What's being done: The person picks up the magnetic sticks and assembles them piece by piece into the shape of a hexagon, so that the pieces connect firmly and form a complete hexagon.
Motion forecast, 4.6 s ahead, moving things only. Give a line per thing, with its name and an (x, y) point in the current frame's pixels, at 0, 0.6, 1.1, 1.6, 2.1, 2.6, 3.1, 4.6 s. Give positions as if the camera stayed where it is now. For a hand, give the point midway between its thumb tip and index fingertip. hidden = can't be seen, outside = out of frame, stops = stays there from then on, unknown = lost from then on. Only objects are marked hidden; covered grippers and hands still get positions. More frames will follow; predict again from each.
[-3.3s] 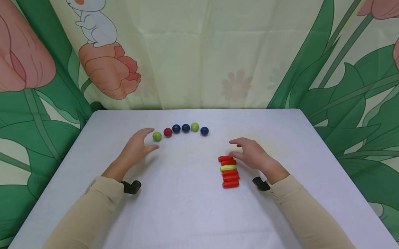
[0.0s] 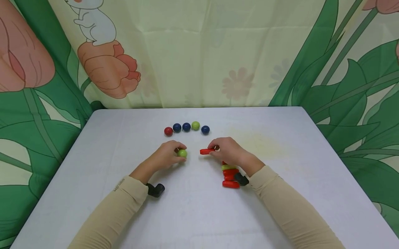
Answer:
green magnetic ball: (182, 154) (186, 155) (186, 156) (183, 158) (182, 159) (180, 157) (172, 157) hidden
red magnetic stick: (207, 151) (201, 153) (198, 155) (194, 156) (192, 158) (190, 157) (181, 154) (174, 154)
left hand: (188, 155) (192, 158) (192, 159) (191, 159) (188, 162) (189, 160) (182, 157) (177, 157)
right hand: (211, 153) (205, 154) (202, 155) (199, 156) (196, 159) (197, 157) (207, 141) (207, 135)

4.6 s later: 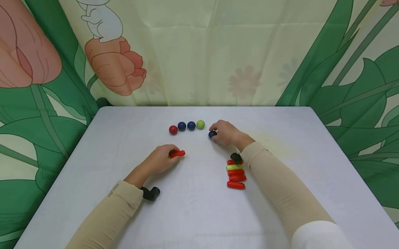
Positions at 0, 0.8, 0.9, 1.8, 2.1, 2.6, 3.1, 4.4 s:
red magnetic stick: (178, 154) (183, 153) (184, 154) (185, 155) (185, 155) (186, 154) (188, 154) (186, 156)
blue magnetic ball: (213, 135) (207, 146) (205, 148) (196, 153) (196, 153) (196, 153) (197, 153) (193, 154)
red magnetic stick: (232, 163) (232, 163) (232, 163) (232, 163) (232, 163) (232, 163) (232, 163) (222, 154)
left hand: (182, 157) (186, 156) (187, 156) (189, 158) (188, 158) (191, 156) (197, 154) (195, 156)
right hand: (213, 135) (207, 147) (206, 148) (198, 152) (200, 151) (224, 150) (238, 158) (224, 155)

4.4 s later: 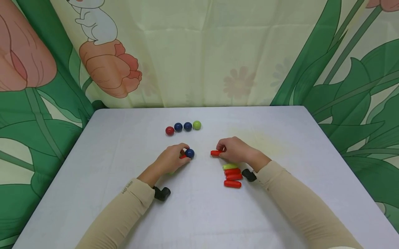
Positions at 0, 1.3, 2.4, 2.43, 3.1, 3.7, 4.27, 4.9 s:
red magnetic stick: (183, 156) (182, 157) (172, 169) (172, 170) (168, 169) (165, 169) (168, 168) (169, 167)
blue magnetic ball: (190, 154) (188, 153) (178, 153) (179, 153) (177, 151) stops
red magnetic stick: (218, 153) (199, 153) (190, 151) (189, 151) (186, 149) stops
left hand: (191, 155) (192, 155) (185, 155) stops
right hand: (220, 154) (202, 154) (210, 150) (211, 150) (214, 148) (209, 142) (203, 128) (199, 126)

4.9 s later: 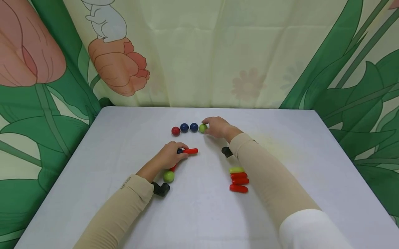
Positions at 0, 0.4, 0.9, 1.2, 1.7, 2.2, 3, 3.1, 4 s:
green magnetic ball: (168, 177) (168, 177) (168, 177) (168, 177) (168, 177) (172, 178) (171, 181) (171, 182) (169, 187)
green magnetic ball: (203, 129) (203, 133) (205, 143) (204, 147) (203, 148) (202, 149) (195, 149) (194, 149) (190, 150)
right hand: (206, 127) (205, 132) (206, 142) (206, 148) (204, 148) (204, 148) (206, 147) (206, 147) (218, 151)

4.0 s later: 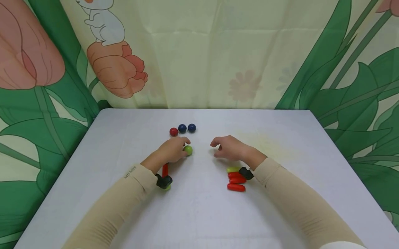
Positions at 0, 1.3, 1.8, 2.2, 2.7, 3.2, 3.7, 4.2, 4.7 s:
red magnetic stick: (165, 170) (157, 175) stops
lime green magnetic stick: (234, 169) (235, 169) (232, 165) (222, 158) (209, 153) (202, 153) (198, 154) (194, 154) (193, 153)
right hand: (215, 151) (240, 167) (238, 165) (228, 158) (215, 153) (208, 153) (203, 153) stops

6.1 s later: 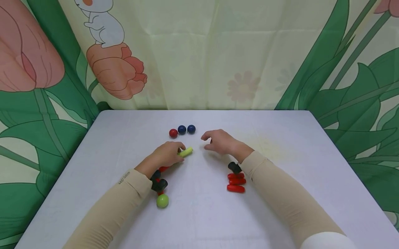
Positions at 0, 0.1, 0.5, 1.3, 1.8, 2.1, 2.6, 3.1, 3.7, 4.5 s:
blue magnetic ball: (191, 129) (191, 129) (191, 129) (191, 131) (195, 137) (199, 140) (206, 145) (204, 149) (200, 152) (198, 154)
right hand: (205, 144) (203, 140) (195, 132) (193, 131) (195, 136) (201, 139) (208, 145) (205, 150) (201, 153) (199, 154)

